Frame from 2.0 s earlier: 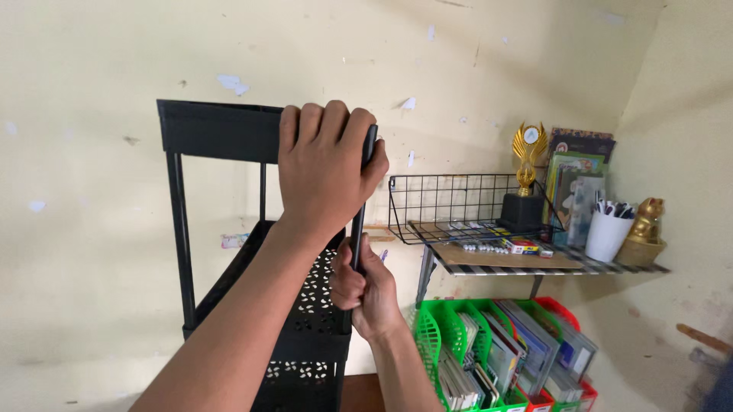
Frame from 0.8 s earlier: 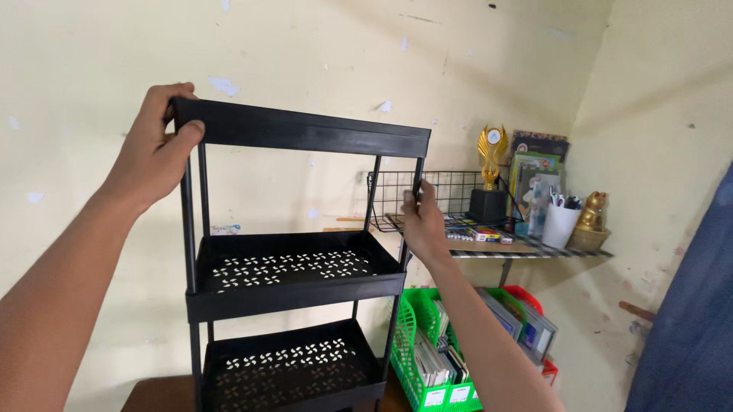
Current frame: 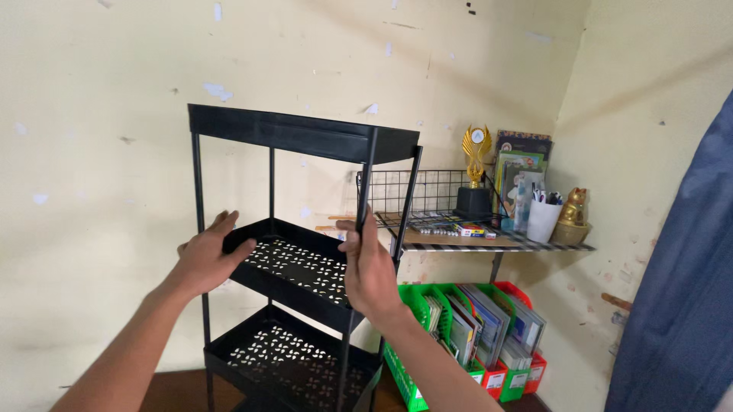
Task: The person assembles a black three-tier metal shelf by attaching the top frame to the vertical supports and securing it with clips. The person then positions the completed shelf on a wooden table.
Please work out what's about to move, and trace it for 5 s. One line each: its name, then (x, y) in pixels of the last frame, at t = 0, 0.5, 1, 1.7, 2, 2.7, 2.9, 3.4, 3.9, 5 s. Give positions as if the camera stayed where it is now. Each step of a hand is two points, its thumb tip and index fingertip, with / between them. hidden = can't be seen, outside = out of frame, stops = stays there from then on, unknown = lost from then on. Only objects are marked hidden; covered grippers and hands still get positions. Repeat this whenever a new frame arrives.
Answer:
black tiered shelf rack: (298, 272) (297, 285) (291, 271) (286, 273) (287, 273) (288, 272) (290, 274) (294, 279) (295, 271) (288, 252)
left hand: (250, 240)/(231, 212) (337, 180)/(335, 138) (339, 140)/(339, 129) (325, 121)/(337, 124) (321, 114)/(330, 119) (360, 132)/(364, 118) (360, 124)/(356, 122) (366, 143)/(364, 135) (361, 132)/(361, 131) (355, 115)/(353, 112)
right hand: (351, 235)/(363, 205) (278, 267)/(273, 229) (354, 162)/(366, 161) (367, 161)/(353, 162) (357, 161)/(345, 152) (345, 166)/(334, 173) (349, 164)/(331, 184) (366, 166)/(354, 198) (346, 206)/(328, 225) (333, 220)/(320, 251)

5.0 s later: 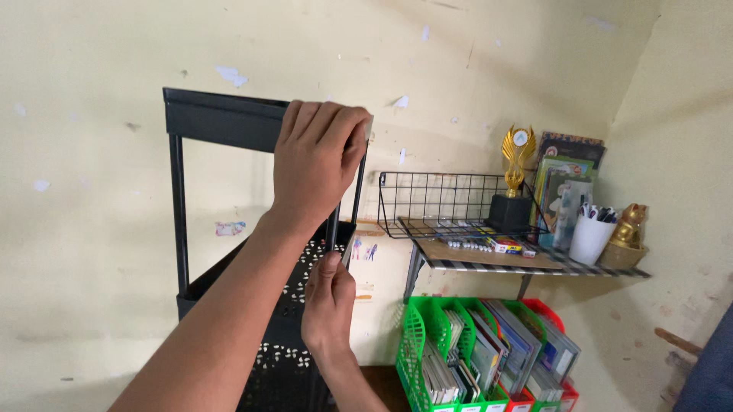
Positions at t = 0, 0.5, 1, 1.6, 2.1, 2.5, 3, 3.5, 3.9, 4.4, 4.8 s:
black tiered shelf rack: (275, 292) (270, 294) (266, 283) (264, 291) (278, 287) (273, 294) (273, 283) (280, 242) (287, 254) (270, 283) (298, 305)
left hand: (364, 125)/(361, 121) (351, 143)/(353, 137) (344, 146)/(339, 122) (328, 159)/(329, 124) (269, 185)/(283, 120) (179, 177)/(162, 105) (163, 181)/(150, 96) (164, 177)/(159, 101) (171, 185)/(139, 118) (337, 177)/(292, 137) (283, 157)/(242, 116)
right hand: (336, 249)/(319, 284) (342, 256)/(325, 306) (329, 225)/(307, 262) (292, 251)/(280, 258) (274, 235)/(254, 276) (392, 206)/(420, 180) (400, 197)/(424, 133) (397, 191)/(413, 125) (392, 199)/(413, 130) (323, 191)/(346, 128) (307, 197)/(310, 116)

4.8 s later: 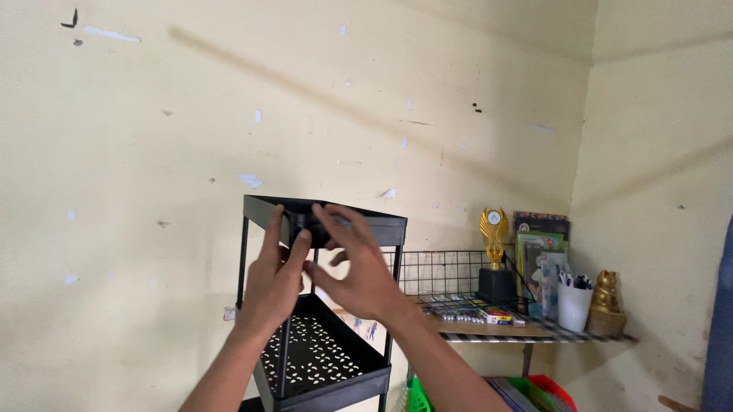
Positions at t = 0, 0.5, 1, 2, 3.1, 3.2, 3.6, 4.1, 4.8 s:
black tiered shelf rack: (315, 355) (295, 340) (298, 327) (274, 350) (284, 340) (285, 332) (299, 351) (294, 361) (307, 366)
left hand: (307, 236)/(275, 206) (251, 257)/(228, 199) (245, 240)/(240, 200) (203, 227)/(177, 187) (208, 244)/(187, 199) (206, 243)/(186, 187) (205, 239)/(204, 187) (197, 256)/(195, 203) outside
right hand: (323, 266)/(327, 207) (350, 290)/(378, 215) (353, 283)/(371, 208) (348, 242)/(348, 199) (386, 252)/(418, 207) (376, 264)/(407, 204) (412, 262)/(413, 206) (403, 266)/(407, 219) outside

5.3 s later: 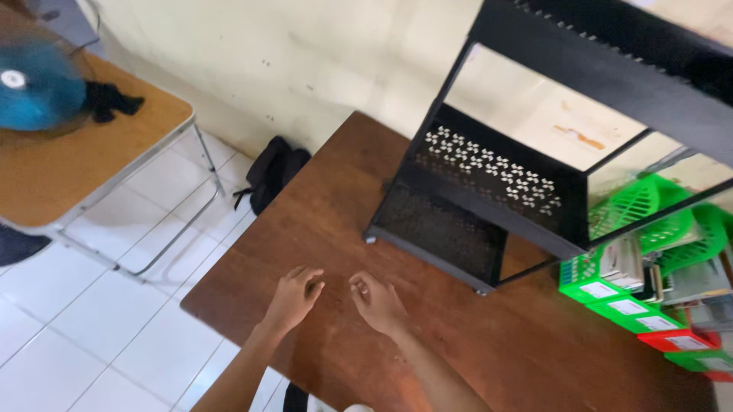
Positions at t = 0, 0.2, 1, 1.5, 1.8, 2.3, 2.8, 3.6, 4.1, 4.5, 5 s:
small black plastic clip: hidden hidden (324, 294) (358, 275) (420, 233) (558, 166) (731, 69) outside hidden hidden hidden
left hand: (320, 283)/(319, 272) (315, 298)/(311, 285) (320, 298)/(321, 292) (352, 280)/(353, 267) (411, 239)/(415, 224) (533, 176)/(548, 153) (683, 87)/(722, 52) outside unknown
right hand: (353, 287)/(354, 281) (331, 296)/(331, 288) (330, 298)/(330, 287) (367, 285)/(365, 272) (428, 241)/(431, 230) (557, 180)/(572, 168) (711, 95)/outside outside unknown

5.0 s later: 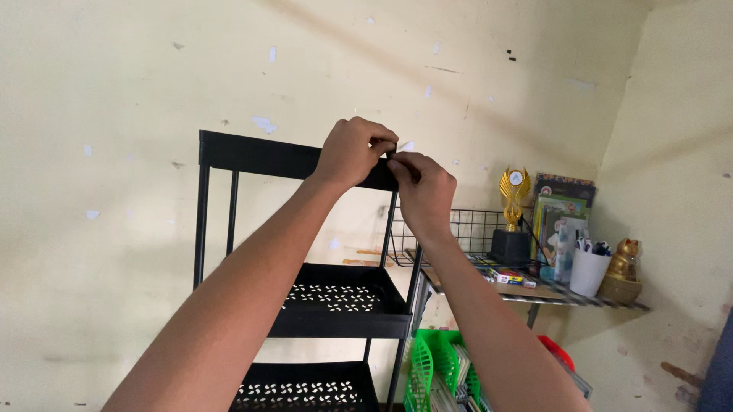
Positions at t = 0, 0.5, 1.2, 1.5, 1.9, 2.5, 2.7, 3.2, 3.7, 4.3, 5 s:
small black plastic clip: (391, 153) (393, 159) (395, 170) (392, 168) (389, 172) hidden hidden hidden hidden hidden hidden
left hand: (388, 146)/(394, 142) (392, 155)/(395, 146) (382, 179)/(391, 153) (375, 180)/(379, 163) (344, 249)/(348, 229) outside outside outside outside outside outside
right hand: (394, 164)/(394, 157) (396, 169)/(397, 162) (396, 181)/(400, 173) (392, 186)/(399, 176) (353, 242)/(355, 231) outside outside outside outside outside outside

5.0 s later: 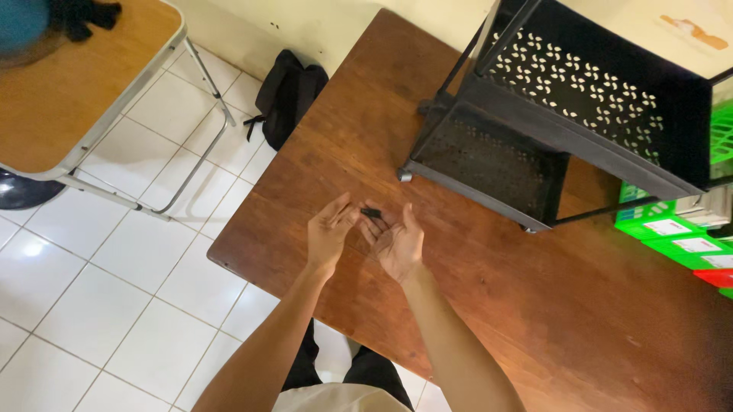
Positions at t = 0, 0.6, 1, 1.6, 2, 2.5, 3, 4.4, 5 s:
small black plastic clip: (370, 212) (411, 183) (474, 153) (549, 132) (565, 143) (663, 134) outside hidden hidden
left hand: (355, 212)/(349, 196) (336, 164)/(386, 167) (373, 125)/(415, 130) (426, 112)/(458, 118) (443, 104)/(471, 111) (505, 85)/(537, 87) (633, 7)/(677, 4) unknown
right hand: (411, 203)/(368, 205) (454, 179)/(394, 170) (498, 158)/(436, 141) (541, 138)/(487, 119) (557, 147)/(499, 125) (626, 135)/(564, 105) outside/(703, 31) unknown

